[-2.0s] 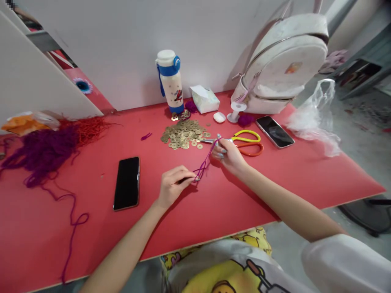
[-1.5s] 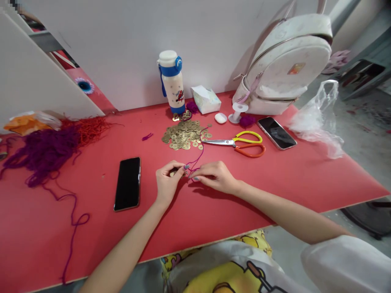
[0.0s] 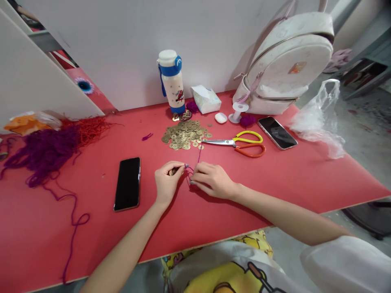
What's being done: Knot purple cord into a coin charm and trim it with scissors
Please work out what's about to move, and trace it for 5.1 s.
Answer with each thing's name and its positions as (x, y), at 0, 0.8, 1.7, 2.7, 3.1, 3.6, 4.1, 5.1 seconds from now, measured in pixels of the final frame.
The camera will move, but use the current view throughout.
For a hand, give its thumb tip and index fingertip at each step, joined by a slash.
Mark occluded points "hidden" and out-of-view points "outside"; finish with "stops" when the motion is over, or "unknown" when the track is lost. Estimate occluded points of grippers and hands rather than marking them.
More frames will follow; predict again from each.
purple cord with coin charm: (188, 171) (197, 171) (196, 174) (196, 174) (195, 172) (192, 171) (198, 174) (195, 172)
left hand: (185, 166)/(186, 168) (192, 169)/(194, 170) (193, 171)/(194, 173) (192, 171)/(195, 170) (195, 172)/(195, 171) (190, 168)/(190, 167) (197, 174)/(197, 176) (193, 172)/(190, 174)
right hand: (193, 181)/(192, 183) (202, 159)/(196, 164) (196, 169)/(196, 170) (197, 170)/(196, 163) (219, 145)/(214, 136) (195, 170)/(194, 170) (195, 173)/(192, 175) (204, 156)/(203, 165)

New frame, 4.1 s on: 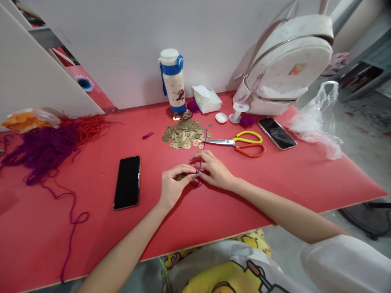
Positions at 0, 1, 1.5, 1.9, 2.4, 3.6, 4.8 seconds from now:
left hand: (198, 173)/(197, 175) (193, 171)/(191, 173) (194, 170)/(191, 168) (191, 168)/(192, 169) (190, 167)/(191, 167) (195, 172)/(193, 177) (193, 168)/(192, 172)
right hand: (195, 172)/(192, 174) (205, 155)/(204, 164) (212, 150)/(208, 159) (213, 144)/(212, 139) (191, 176)/(190, 169) (196, 168)/(195, 173) (207, 156)/(200, 156)

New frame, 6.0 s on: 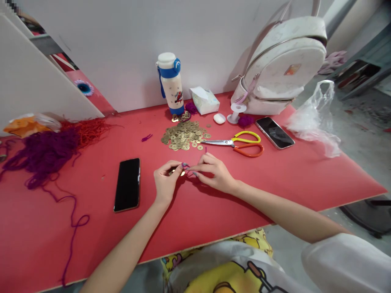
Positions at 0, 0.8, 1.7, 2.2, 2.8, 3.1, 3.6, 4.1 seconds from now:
purple cord with coin charm: (186, 170) (195, 173) (196, 172) (196, 174) (197, 173) (196, 173) (197, 172) (194, 170)
left hand: (183, 164)/(184, 166) (193, 170)/(194, 171) (193, 170)/(194, 171) (194, 171)/(195, 174) (193, 170)/(195, 171) (191, 170)/(194, 171) (193, 171)/(195, 172) (191, 170)/(192, 170)
right hand: (196, 171)/(188, 171) (199, 163)/(198, 168) (197, 165)/(196, 167) (196, 168)/(196, 170) (198, 164)/(199, 166) (197, 166)/(196, 166) (200, 166)/(200, 164) (221, 135)/(217, 131)

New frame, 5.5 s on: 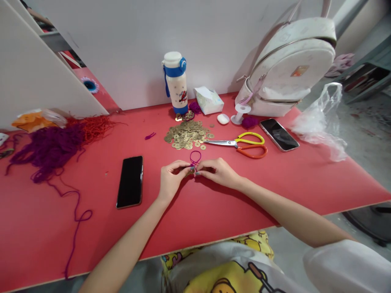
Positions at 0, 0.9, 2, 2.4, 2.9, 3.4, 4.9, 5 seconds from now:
left hand: (192, 168)/(192, 167) (198, 174)/(197, 174) (200, 175)/(200, 175) (191, 166)/(191, 168) (191, 167)/(191, 170) stops
right hand: (197, 173)/(196, 175) (200, 164)/(203, 170) (207, 156)/(206, 164) (215, 141)/(212, 149) (192, 174)/(192, 170) (198, 166)/(195, 164) (193, 173)/(194, 170) (194, 173)/(194, 172)

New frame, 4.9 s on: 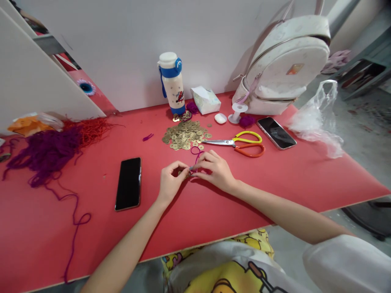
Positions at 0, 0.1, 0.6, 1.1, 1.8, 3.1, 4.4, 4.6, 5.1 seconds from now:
left hand: (190, 168)/(189, 172) (190, 168)/(189, 173) (189, 166)/(187, 172) (198, 179)/(197, 182) (193, 172)/(194, 174) (188, 166)/(187, 170) stops
right hand: (192, 174)/(192, 170) (192, 173)/(193, 173) (194, 170)/(198, 177) (195, 167)/(197, 175) (194, 177)/(198, 170) (198, 164)/(191, 160) (195, 184)/(189, 182) (197, 175)/(189, 170) (191, 178)/(190, 171)

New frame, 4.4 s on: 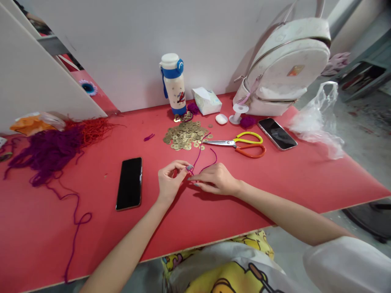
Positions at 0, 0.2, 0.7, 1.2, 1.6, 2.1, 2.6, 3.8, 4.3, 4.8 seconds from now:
purple cord with coin charm: (191, 170) (189, 167) (191, 168) (192, 168) (196, 167) (192, 169) (197, 167) (198, 174) stops
left hand: (189, 167)/(187, 173) (187, 165)/(186, 171) (188, 166)/(188, 171) (190, 166)/(190, 170) (193, 169)/(196, 170) (190, 167)/(192, 170) (195, 169)/(197, 170) (195, 171)/(197, 173) (195, 172)/(198, 174) (194, 170)/(196, 171)
right hand: (196, 184)/(189, 182) (198, 175)/(190, 170) (192, 178)/(190, 171) (196, 175)/(194, 175) (202, 160)/(200, 165) (198, 173)/(195, 177) (201, 159)/(198, 164) (196, 169)/(197, 169) (196, 172)/(198, 172) (199, 168)/(201, 166)

